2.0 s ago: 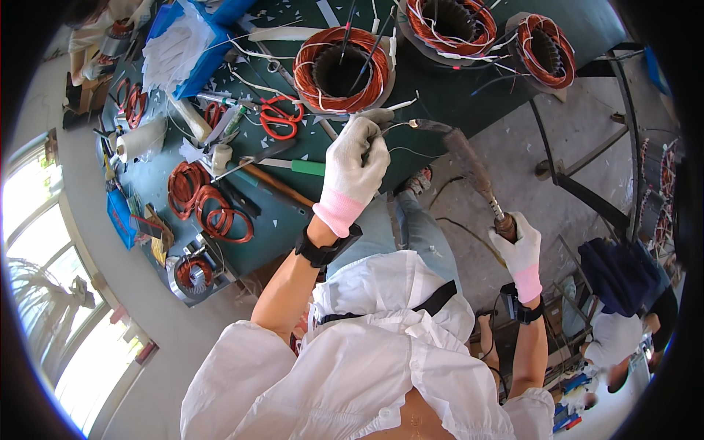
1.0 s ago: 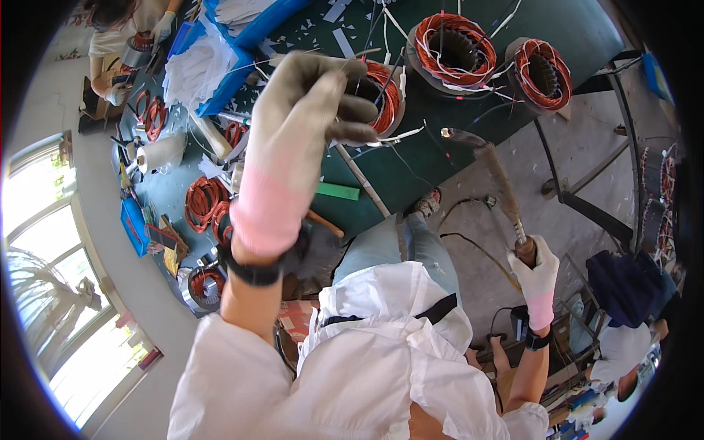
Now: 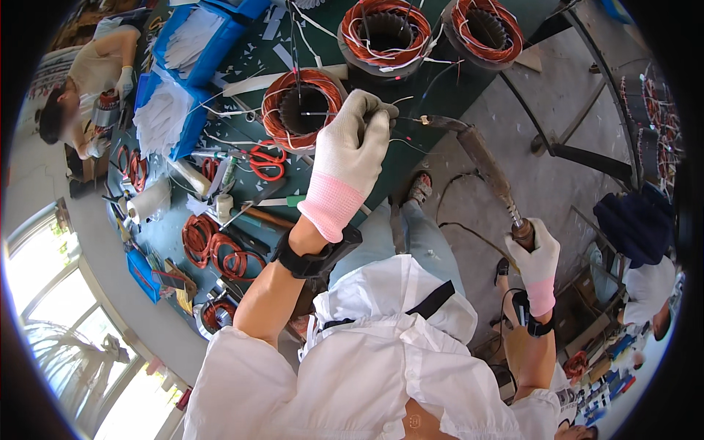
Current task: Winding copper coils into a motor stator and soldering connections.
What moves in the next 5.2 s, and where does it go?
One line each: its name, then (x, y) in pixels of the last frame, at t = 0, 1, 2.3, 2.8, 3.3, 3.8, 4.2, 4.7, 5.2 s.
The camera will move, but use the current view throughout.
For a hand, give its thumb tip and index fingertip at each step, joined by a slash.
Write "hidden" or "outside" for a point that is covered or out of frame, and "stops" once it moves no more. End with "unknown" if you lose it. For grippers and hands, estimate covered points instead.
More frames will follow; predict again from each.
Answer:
large soldering iron with wooden handle: (491, 172) (493, 178) (492, 177) (491, 178) (495, 169) (481, 107) (484, 117) (477, 118) (474, 117)
thin piece of solder wire: (399, 101) (411, 131) (409, 133) (411, 132) (403, 127) (387, 107) (374, 92) (358, 75) (362, 79)
left hand: (379, 113)/(384, 113) (400, 137)/(397, 136) (398, 142)/(392, 141) (399, 143)/(393, 142) (390, 135)/(388, 136) (290, 40)/(296, 43) (329, 59)/(337, 60) (342, 76)/(351, 76) (346, 85)/(352, 79)
right hand: (510, 238)/(522, 226) (516, 239)/(529, 229) (514, 240)/(527, 228) (511, 238)/(525, 228) (513, 238)/(523, 228) (510, 205)/(521, 193) (512, 206)/(526, 191) stops

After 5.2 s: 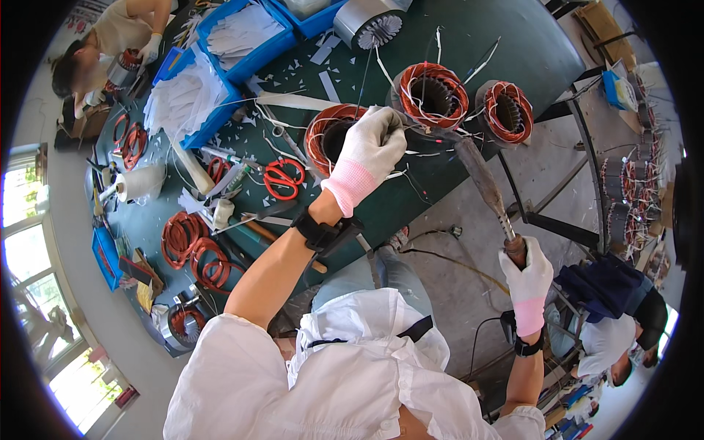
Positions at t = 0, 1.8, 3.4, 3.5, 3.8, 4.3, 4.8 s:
large soldering iron with wooden handle: (485, 180) (484, 184) (479, 188) (479, 188) (476, 188) (493, 160) (487, 83)
thin piece of solder wire: (410, 129) (409, 134) (405, 136) (405, 136) (405, 137) (395, 121) hidden
left hand: (397, 130)/(401, 126) (394, 141)/(391, 143) (392, 144)/(388, 147) (392, 144)/(388, 147) (391, 145)/(386, 147) (379, 126)/(382, 125) (360, 49)/(360, 52)
right hand: (502, 253)/(518, 243) (500, 255)/(514, 244) (495, 256)/(509, 246) (495, 256)/(509, 246) (493, 256)/(506, 248) (509, 244)/(519, 234) (520, 162)/(527, 156)

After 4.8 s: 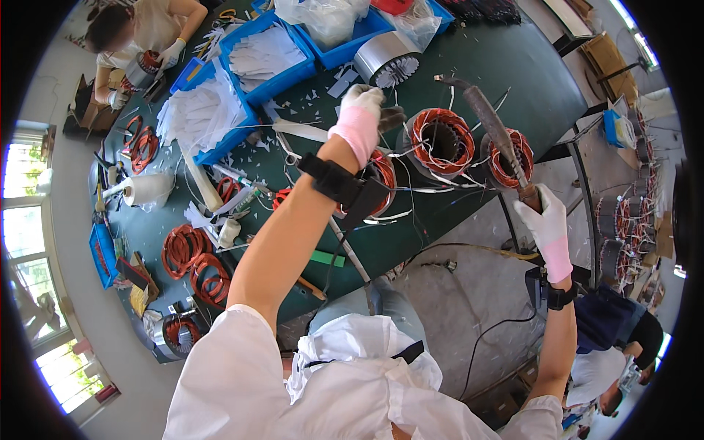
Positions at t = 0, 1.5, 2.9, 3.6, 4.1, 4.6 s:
large soldering iron with wooden handle: (495, 129) (494, 148) hidden (503, 155) stops
thin piece of solder wire: hidden (421, 98) (437, 114) stops
left hand: (380, 87)/(378, 90) (407, 102)/(408, 104) (429, 116)/(428, 119) (428, 116)/(428, 119) stops

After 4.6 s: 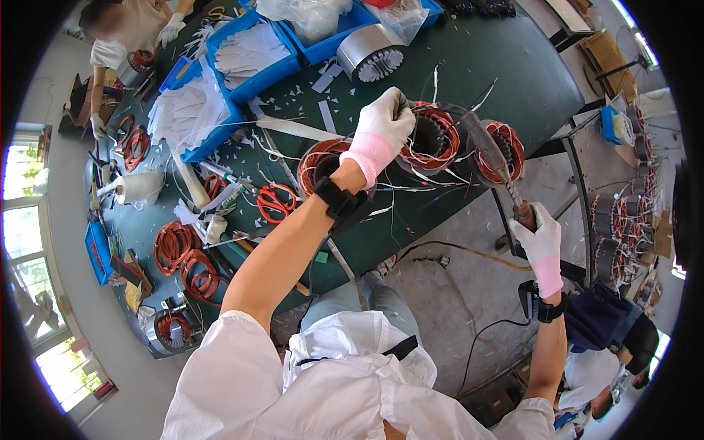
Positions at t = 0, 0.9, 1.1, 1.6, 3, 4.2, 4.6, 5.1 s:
large soldering iron with wooden handle: (491, 151) (428, 189) (438, 202) (431, 216) hidden (430, 214) stops
thin piece of solder wire: (417, 109) (340, 162) (317, 179) (332, 188) (340, 195) stops
left hand: (406, 109)/(405, 112) (256, 171)/(264, 169) (300, 180)/(309, 179) (317, 194)/(327, 190) (326, 205)/(328, 206) (327, 204)/(338, 190) stops
right hand: (514, 221)/(522, 213) (463, 269)/(471, 258) (468, 275)/(477, 262) (465, 279)/(475, 265) unknown

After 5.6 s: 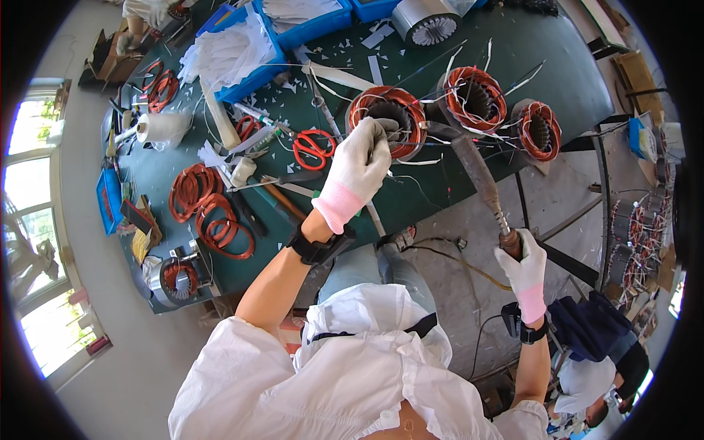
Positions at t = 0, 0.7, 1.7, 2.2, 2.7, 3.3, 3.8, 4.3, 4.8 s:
large soldering iron with wooden handle: (481, 178) (485, 209) (481, 218) (483, 218) (483, 217) (482, 217) (480, 218) (494, 188) (440, 119)
thin piece of solder wire: (393, 132) (372, 192) (418, 174) (423, 179) (422, 178) (421, 177) (421, 175) (402, 176) (389, 144)
left hand: (378, 141)/(386, 141) (358, 199)/(363, 192) (406, 180)/(410, 178) (411, 185)/(413, 183) (412, 183)/(413, 182) (411, 182)/(411, 182) (410, 182)/(411, 181) (393, 185)/(393, 183) (287, 84)/(292, 83)
right hand: (498, 251)/(507, 240) (497, 275)/(505, 264) (499, 277)/(510, 266) (502, 277)/(513, 265) (502, 276)/(514, 264) (501, 276)/(512, 264) (494, 276)/(503, 266) (502, 267)/(509, 255) (467, 201)/(476, 188)

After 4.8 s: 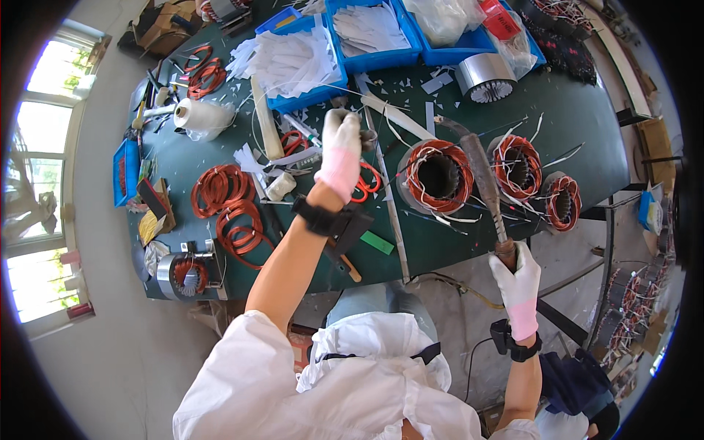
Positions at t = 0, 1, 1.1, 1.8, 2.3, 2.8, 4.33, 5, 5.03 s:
large soldering iron with wooden handle: (484, 180) (490, 194) (490, 194) (491, 194) (492, 194) (491, 196) (495, 197) (560, 262) (557, 263)
thin piece of solder wire: (439, 196) (426, 133) (427, 134) (432, 135) (433, 136) (432, 137) (430, 138) (466, 246) (482, 258)
left hand: (353, 113)/(356, 114) (416, 134)/(419, 135) (418, 136)/(419, 138) (423, 136)/(421, 137) (425, 138)/(423, 139) (424, 136)/(421, 139) (420, 139)/(420, 140) (446, 255)/(454, 248) (461, 261)/(467, 255)
right hand: (493, 259)/(502, 248) (499, 264)/(510, 255) (500, 265)/(511, 256) (501, 267)/(513, 257) (503, 267)/(514, 257) (501, 268)/(514, 258) (499, 272)/(508, 265) (536, 321)/(541, 317) (535, 323)/(540, 319)

